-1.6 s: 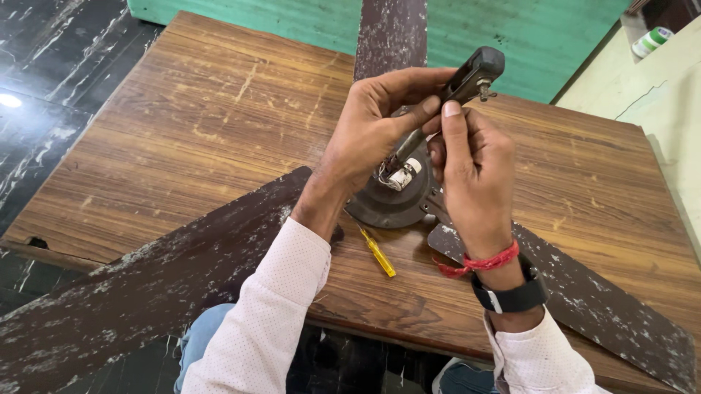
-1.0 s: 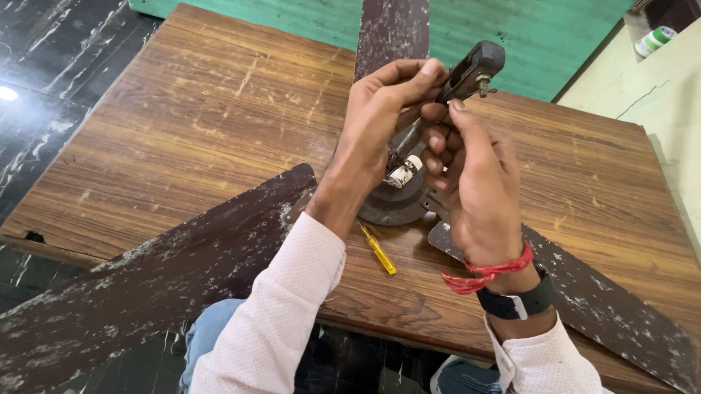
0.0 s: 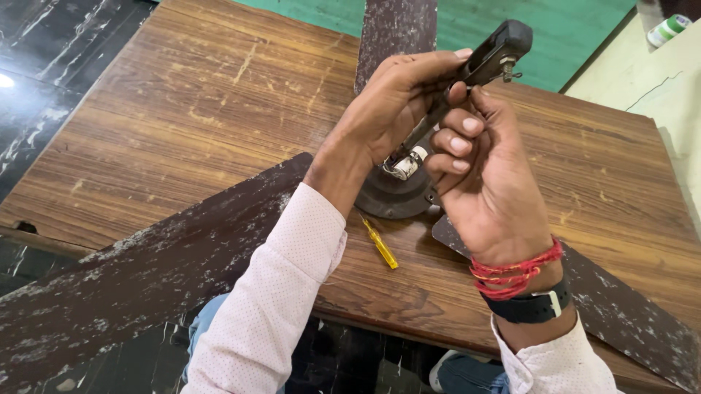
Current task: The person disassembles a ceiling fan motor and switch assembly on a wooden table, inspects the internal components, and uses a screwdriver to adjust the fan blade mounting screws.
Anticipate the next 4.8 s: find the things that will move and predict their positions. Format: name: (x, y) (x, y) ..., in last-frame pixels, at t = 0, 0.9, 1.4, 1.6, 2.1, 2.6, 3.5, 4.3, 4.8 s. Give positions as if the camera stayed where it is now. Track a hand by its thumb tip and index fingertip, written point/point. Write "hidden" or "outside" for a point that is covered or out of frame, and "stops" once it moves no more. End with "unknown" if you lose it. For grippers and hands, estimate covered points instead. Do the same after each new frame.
yellow screwdriver: (380, 244) (380, 244) (380, 244) (380, 244) (387, 248) (394, 246) (400, 258) (399, 249) (405, 221)
left hand: (456, 51)/(467, 69) (446, 55)/(471, 71) (415, 111)/(426, 90) (405, 158)/(395, 120) (390, 215)/(383, 175) (370, 266)/(387, 243) (376, 282)/(383, 258) (378, 283)/(386, 264) (382, 254)/(386, 246)
right hand: (482, 89)/(460, 95) (480, 95)/(438, 99) (411, 245)/(409, 243) (405, 271)/(409, 259) (398, 277)/(405, 260) (425, 279)/(428, 267) (449, 291)/(443, 273) (439, 293)/(451, 271) (423, 297)/(433, 272)

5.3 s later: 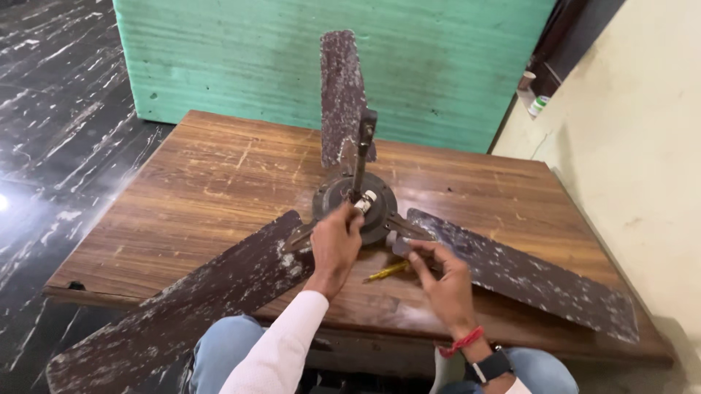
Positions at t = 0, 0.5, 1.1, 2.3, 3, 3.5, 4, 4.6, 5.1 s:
left hand: (360, 220)/(356, 215) (372, 143)/(358, 126) (369, 139)/(363, 127) (370, 137)/(364, 131) (363, 128)/(350, 130) (367, 128)/(357, 128) (371, 128)/(368, 135) (354, 111)/(370, 114) (366, 114)/(378, 117)
right hand: (411, 258)/(407, 243) (397, 140)/(393, 127) (382, 114)/(368, 119) (378, 118)/(369, 123) (367, 118)/(358, 124) (369, 123)/(359, 118) (375, 123)/(368, 118) (380, 116)/(378, 104) (372, 135)/(382, 132)

